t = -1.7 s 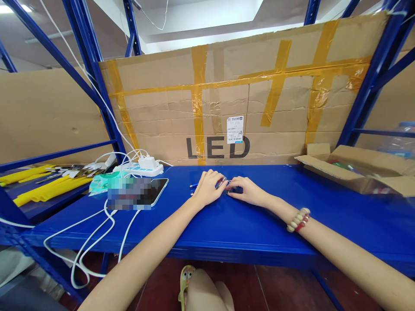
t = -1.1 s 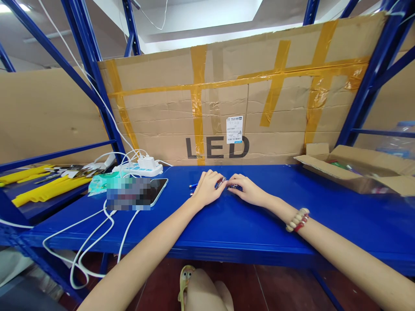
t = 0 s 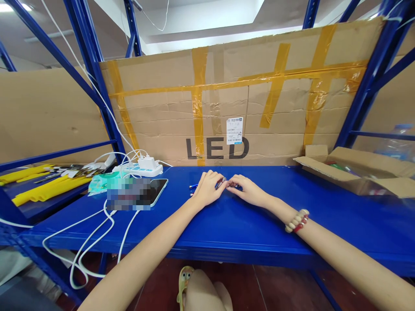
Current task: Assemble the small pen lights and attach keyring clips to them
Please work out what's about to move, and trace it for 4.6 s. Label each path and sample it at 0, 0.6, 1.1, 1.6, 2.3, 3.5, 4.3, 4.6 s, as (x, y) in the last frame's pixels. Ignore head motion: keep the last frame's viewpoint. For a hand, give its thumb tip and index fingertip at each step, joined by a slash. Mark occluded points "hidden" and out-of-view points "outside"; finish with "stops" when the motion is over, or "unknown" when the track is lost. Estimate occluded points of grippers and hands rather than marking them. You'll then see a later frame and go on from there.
right hand: (227, 188)/(227, 189) (233, 179)/(229, 177) (233, 180)/(230, 180) (232, 184)/(229, 182) (234, 182)/(229, 180) (232, 182)/(229, 181) stops

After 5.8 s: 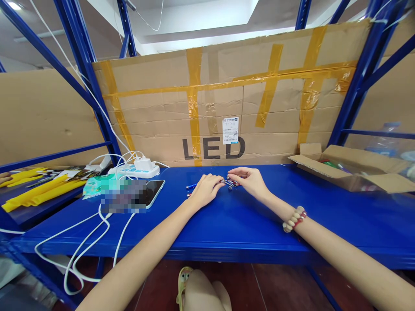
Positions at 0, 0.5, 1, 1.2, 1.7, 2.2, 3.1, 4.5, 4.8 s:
right hand: (228, 175)/(228, 174) (228, 178)/(227, 174) (226, 179)/(225, 176) (225, 180)/(225, 178) (225, 179)/(225, 179) (225, 179)/(224, 179) (225, 180)/(224, 180) (226, 183)/(226, 183) (226, 183)/(227, 183)

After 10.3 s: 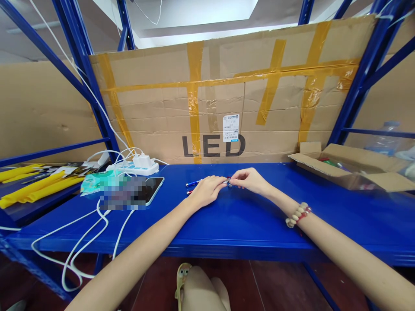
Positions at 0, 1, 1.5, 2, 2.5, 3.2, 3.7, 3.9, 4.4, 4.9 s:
right hand: (228, 183)/(230, 184) (226, 185)/(232, 193) (227, 183)/(233, 192) (227, 182)/(227, 180) (230, 183)/(229, 185) stops

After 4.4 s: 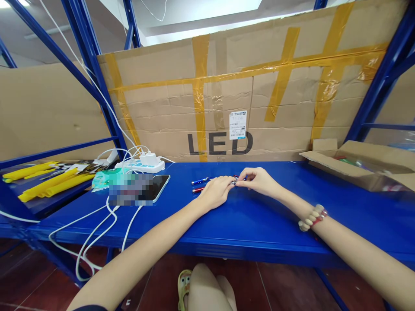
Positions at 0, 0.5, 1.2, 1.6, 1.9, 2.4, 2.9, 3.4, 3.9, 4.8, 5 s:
small metal pen light: (231, 182) (232, 182) (232, 182) (232, 183) (233, 183) (234, 185) (232, 182) (231, 181) (219, 171) (217, 175) (218, 176)
silver keyring clip: (235, 182) (235, 183) (236, 183) (236, 183) (236, 183) (237, 185) (234, 182) (233, 179) (222, 167) (218, 170) (220, 171)
silver keyring clip: hidden hidden hidden hidden hidden hidden hidden hidden (238, 179) (233, 176) (229, 180)
left hand: (233, 185)/(236, 183) (233, 185)/(235, 184) (234, 186)/(236, 184) (234, 186)/(236, 185) (234, 186)/(236, 184) (234, 187)/(238, 187) (232, 186)/(237, 185) (232, 182)/(237, 183) (222, 170)/(225, 169) (226, 173)/(220, 177) (226, 174)/(223, 177)
right hand: (234, 184)/(239, 184) (235, 185)/(239, 184) (236, 185)/(240, 184) (236, 186)/(239, 184) (236, 186)/(240, 184) (236, 184)/(241, 186) (232, 182)/(242, 193) (232, 178)/(237, 190) (245, 177)/(243, 177) (238, 180)/(236, 181) (233, 184)/(232, 184)

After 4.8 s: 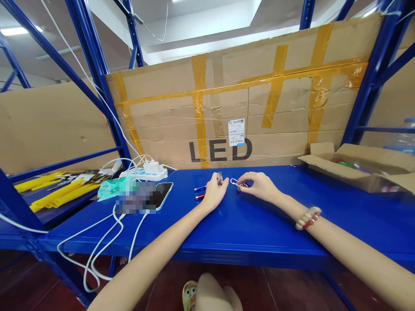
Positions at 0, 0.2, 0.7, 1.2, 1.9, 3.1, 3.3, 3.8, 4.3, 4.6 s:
left hand: (227, 179)/(222, 183) (228, 180)/(224, 184) (229, 182)/(225, 186) (229, 182)/(225, 186) (230, 179)/(230, 179) (230, 177)/(223, 179) (228, 178)/(223, 181) (229, 182)/(227, 184) (233, 181)/(224, 179) (235, 182)/(224, 181)
right hand: (239, 186)/(238, 186) (235, 190)/(234, 189) (233, 191)/(229, 189) (233, 191)/(230, 191) (238, 177)/(233, 176) (234, 184)/(228, 180) (233, 186)/(227, 183) (232, 190)/(231, 192) (235, 180)/(232, 182) (233, 179)/(229, 183)

